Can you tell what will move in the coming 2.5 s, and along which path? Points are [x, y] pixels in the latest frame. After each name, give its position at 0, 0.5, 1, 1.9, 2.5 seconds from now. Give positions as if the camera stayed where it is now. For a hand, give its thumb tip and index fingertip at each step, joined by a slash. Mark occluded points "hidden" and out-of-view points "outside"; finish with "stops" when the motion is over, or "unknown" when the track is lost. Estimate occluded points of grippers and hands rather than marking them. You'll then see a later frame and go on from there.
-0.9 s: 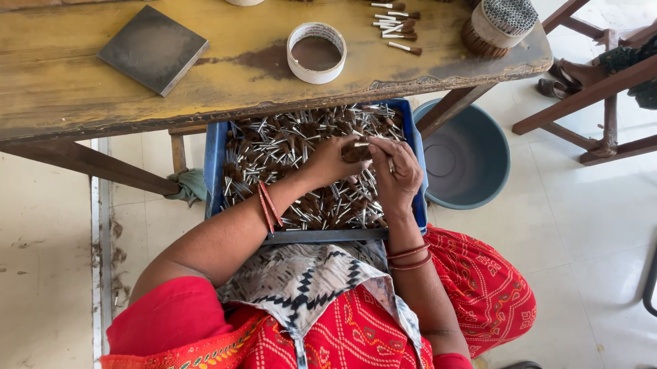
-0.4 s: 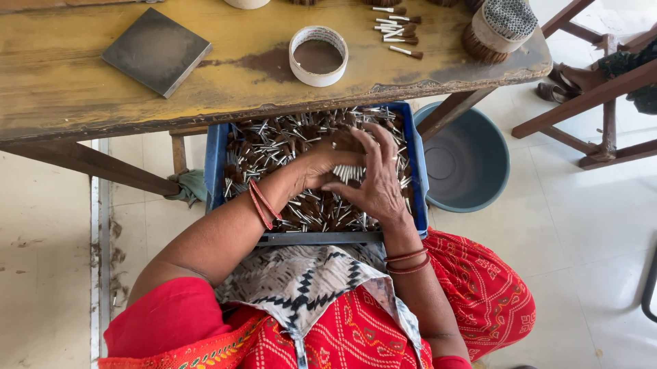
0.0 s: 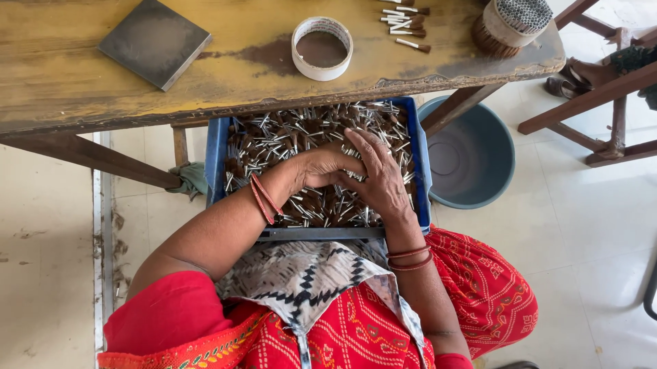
bundle of small brown-bristled brush heads: [351, 164] [353, 163] [360, 148] [384, 151] [323, 59]
left hand: [364, 167]/[374, 155] [366, 169]/[375, 152] [366, 173]/[372, 137] [320, 87]/[297, 25] [321, 88]/outside
right hand: [339, 178]/[349, 130] [340, 180]/[351, 126] [334, 188]/[370, 119] [398, 116]/[382, 133] [297, 53]/[306, 34]

